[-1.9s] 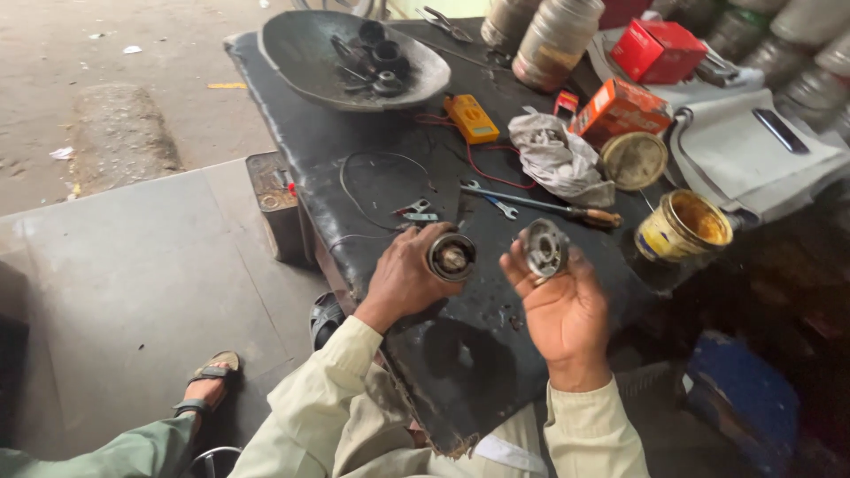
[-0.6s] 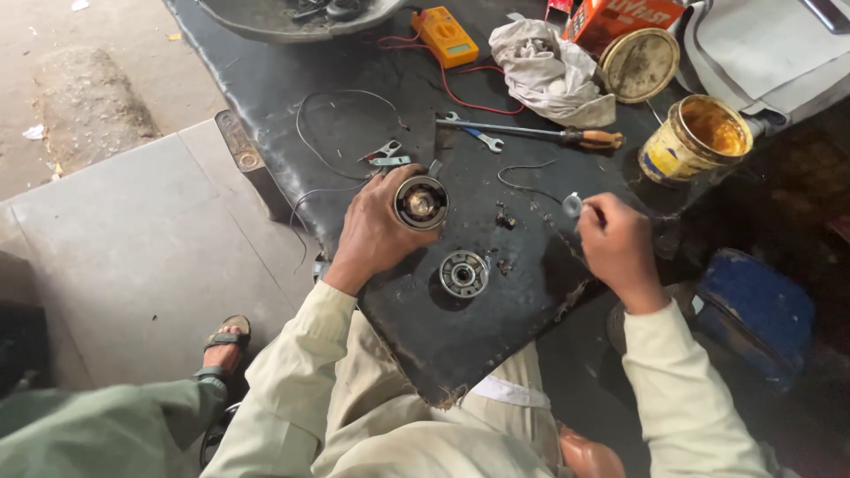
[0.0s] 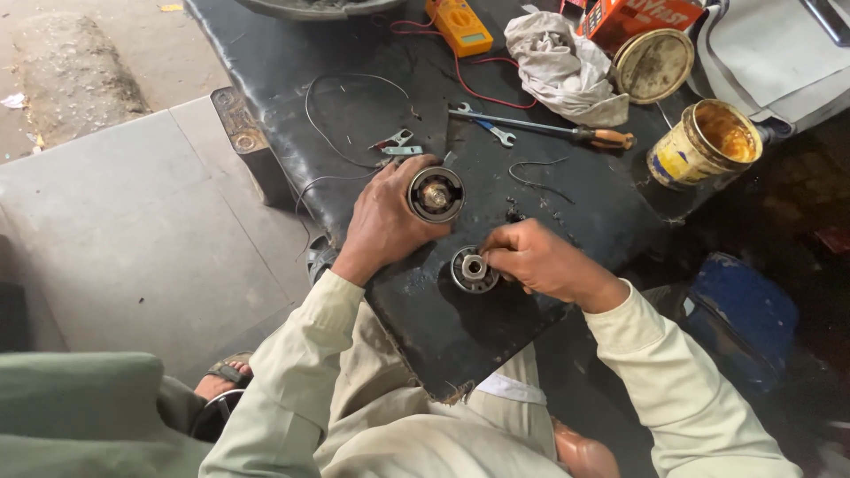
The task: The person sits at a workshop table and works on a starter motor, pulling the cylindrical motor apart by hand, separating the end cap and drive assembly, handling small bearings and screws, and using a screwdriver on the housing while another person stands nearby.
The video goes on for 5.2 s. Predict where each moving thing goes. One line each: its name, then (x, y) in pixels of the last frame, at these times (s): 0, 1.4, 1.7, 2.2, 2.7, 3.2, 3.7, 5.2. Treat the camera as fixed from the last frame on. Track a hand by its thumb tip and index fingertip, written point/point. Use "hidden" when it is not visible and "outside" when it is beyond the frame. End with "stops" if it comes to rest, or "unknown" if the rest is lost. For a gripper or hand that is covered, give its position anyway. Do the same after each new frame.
cylindrical starter motor body: (434, 195) (437, 196) (446, 194) (460, 201) stops
round metal motor end cap: (473, 270) (476, 274) (487, 258) (539, 194) (530, 198) (522, 198) (520, 201) (493, 207)
left hand: (447, 225)/(433, 162) (451, 227)/(436, 163) (456, 227)/(440, 162) (462, 231)/(448, 167) (460, 228)/(446, 168) (461, 228)/(444, 167) (458, 229)/(445, 169) (455, 231)/(451, 172)
right hand: (487, 257)/(480, 266) (483, 275)/(486, 269) (506, 257)/(502, 249) (541, 201)/(551, 175) (523, 201)/(546, 178) (515, 212)/(536, 183) (507, 219)/(530, 185) (481, 236)/(488, 176)

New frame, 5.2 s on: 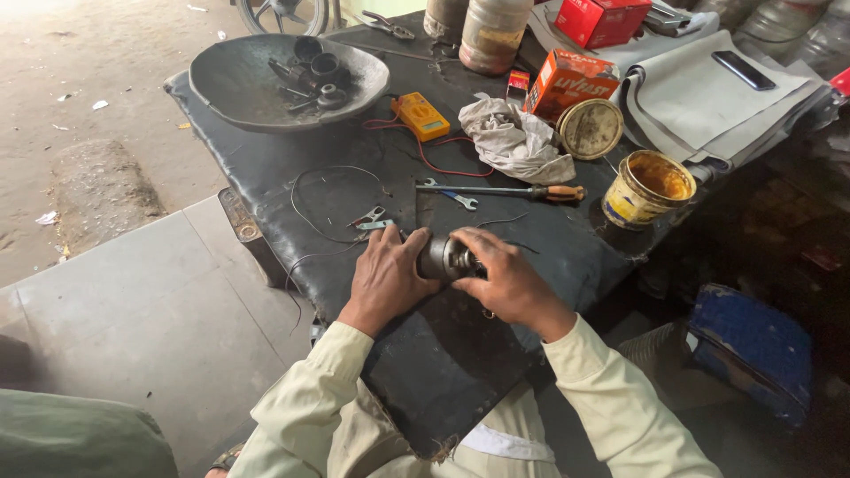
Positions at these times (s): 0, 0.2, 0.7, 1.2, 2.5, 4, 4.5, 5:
cylindrical starter motor body: (437, 259) (436, 257) (433, 259) (424, 257) (418, 241) (429, 276) (434, 289) (442, 297)
round metal motor end cap: (464, 259) (461, 257) (456, 259) (429, 259) (420, 238) (422, 291) (449, 316) (464, 319)
left hand: (436, 284)/(426, 232) (435, 283)/(424, 233) (434, 287)/(423, 230) (441, 288)/(417, 224) (425, 276)/(417, 222) (404, 275)/(411, 239) (432, 314)/(398, 245) (456, 331)/(388, 235)
right hand: (458, 285)/(456, 233) (453, 284)/(451, 231) (450, 286)/(449, 227) (425, 293)/(422, 227) (423, 270)/(432, 211) (431, 329)/(438, 239) (458, 333)/(456, 259) (484, 328)/(468, 261)

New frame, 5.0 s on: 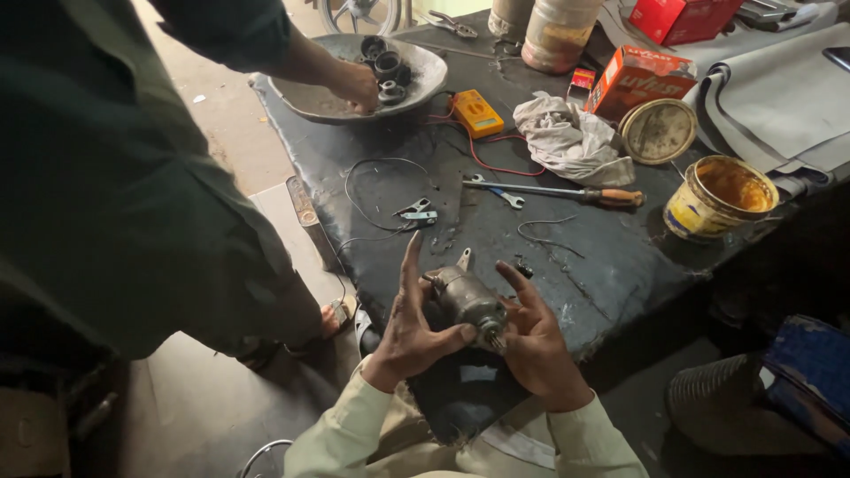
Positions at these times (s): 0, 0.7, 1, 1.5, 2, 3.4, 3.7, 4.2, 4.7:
cylindrical starter motor body: (464, 297) (459, 289) (438, 273) (404, 259) stops
round metal motor end cap: (485, 321) (463, 296) (437, 273) (401, 260) (407, 259) (412, 265) stops
dirty white rag: (570, 141) (570, 141) (570, 141) (570, 141) (561, 133) (607, 214) stops
small black motor brush pieces: (523, 268) (523, 268) (523, 268) (523, 268) (523, 268) (523, 268) (523, 268) (515, 260) (504, 243)
left hand: (472, 332)/(417, 233) (449, 294)/(445, 243) (417, 264)/(432, 236) (380, 257)/(391, 223) (384, 254)/(382, 213) (392, 257)/(380, 213) stops
right hand: (502, 332)/(497, 265) (488, 305)/(490, 268) (489, 296)/(501, 259) (575, 283)/(602, 264) (561, 170)/(580, 120) (543, 321)/(543, 300) (530, 292)/(534, 285) (519, 267)/(523, 257) (515, 303)/(513, 294)

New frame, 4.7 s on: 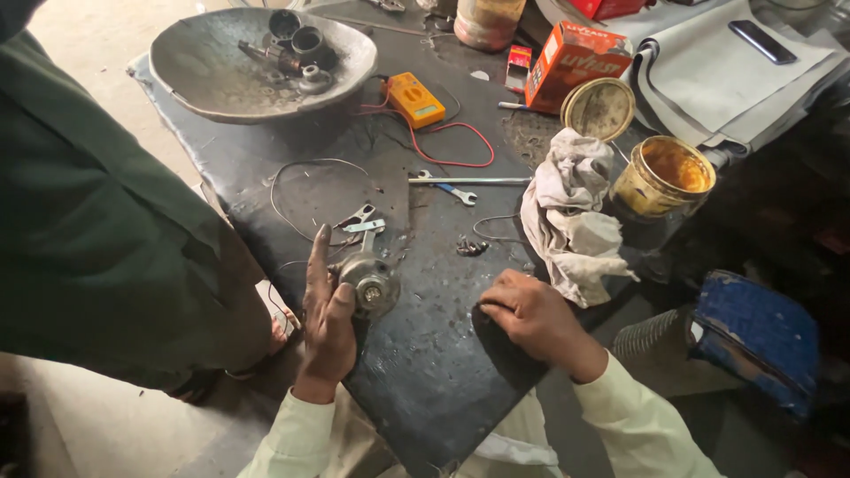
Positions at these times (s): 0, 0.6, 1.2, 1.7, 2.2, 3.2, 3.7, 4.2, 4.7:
cylindrical starter motor body: (367, 283) (370, 283) (367, 283) (348, 281) (344, 284) (349, 284) (350, 275) (377, 278) (377, 280)
round metal motor end cap: (372, 289) (378, 291) (373, 292) (351, 289) (346, 290) (351, 292) (356, 281) (396, 292) (391, 291)
left hand: (345, 287)/(321, 231) (349, 289)/(323, 233) (349, 289)/(321, 231) (325, 291)/(303, 237) (313, 292)/(297, 242) (320, 292)/(304, 239) (330, 284)/(310, 235) (371, 290)/(333, 230) (367, 285)/(342, 236)
right hand: (486, 312)/(481, 302) (472, 279)/(477, 273) (485, 255)/(483, 247) (473, 254)/(475, 247) (479, 229)/(478, 220) (459, 230)/(462, 227) (466, 239)/(467, 232) (346, 70)/(352, 73) (346, 19)/(345, 32)

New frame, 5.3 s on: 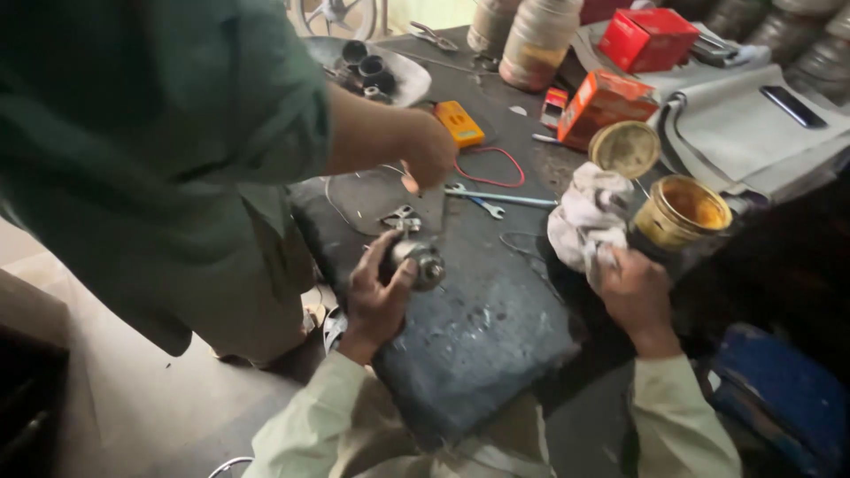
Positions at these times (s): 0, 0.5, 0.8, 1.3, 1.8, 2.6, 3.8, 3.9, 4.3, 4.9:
cylindrical starter motor body: (413, 263) (424, 283) (420, 283) (388, 284) (385, 283) (387, 282) (384, 292) stops
round metal motor end cap: (426, 270) (446, 290) (445, 294) (415, 291) (411, 289) (417, 291) (411, 301) stops
long steel bolt: hidden (432, 261) (432, 261) (432, 261) (432, 261) (434, 267) (446, 276) (436, 288) (432, 297) (433, 296)
long steel bolt: hidden (453, 239) (453, 239) (453, 239) (453, 239) hidden (450, 270) (461, 268) stops
dark steel bolt: hidden hidden (442, 236) (442, 236) (480, 213) (507, 196) stops
left hand: (412, 263)/(400, 230) (445, 295)/(411, 249) (445, 304)/(409, 252) (415, 299)/(373, 256) (412, 299)/(369, 254) (415, 302)/(368, 251) (406, 307)/(360, 257) stops
right hand: (598, 258)/(603, 252) (576, 246)/(588, 231) (498, 250)/(500, 247) (476, 226)/(477, 224) (473, 226)/(481, 221) (448, 273)/(456, 270) (465, 286)/(468, 283) (460, 294)/(462, 289) (458, 306)/(460, 300) (456, 306)/(458, 299)

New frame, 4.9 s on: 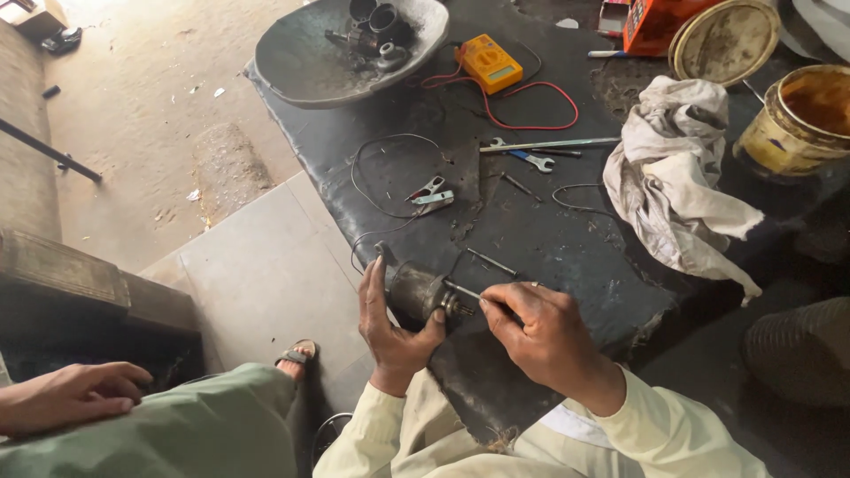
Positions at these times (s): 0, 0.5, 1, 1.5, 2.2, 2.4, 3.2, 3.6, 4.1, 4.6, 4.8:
cylindrical starter motor body: (414, 289) (417, 292) (421, 292) (424, 296) (417, 290) (429, 291) (464, 285) (436, 289) (430, 287) stops
round metal motor end cap: (444, 300) (445, 302) (449, 300) (452, 301) (446, 302) (456, 303) (472, 299) (442, 302) stops
long steel bolt: (464, 291) (461, 295) (463, 290) (463, 289) (453, 296) (466, 297) (479, 239) (462, 241) (497, 267) (441, 288) (433, 290)
left hand: (437, 307)/(378, 260) (438, 310)/(380, 261) (441, 314)/(395, 265) (443, 313)/(401, 266) (438, 310)/(388, 257) (448, 313)/(396, 251) (447, 299)/(448, 242) (418, 296)/(430, 249) (411, 292)/(415, 253) (418, 296)/(416, 255) (419, 295)/(416, 256)
right hand: (486, 305)/(489, 297) (476, 307)/(479, 296) (477, 300)/(479, 297) (477, 299)/(477, 296) (471, 299)/(457, 289) (485, 304)/(469, 300) (464, 327)/(485, 259) (432, 328)/(460, 263) (493, 302)/(490, 267) (454, 291)/(456, 276) (443, 294)/(446, 280)

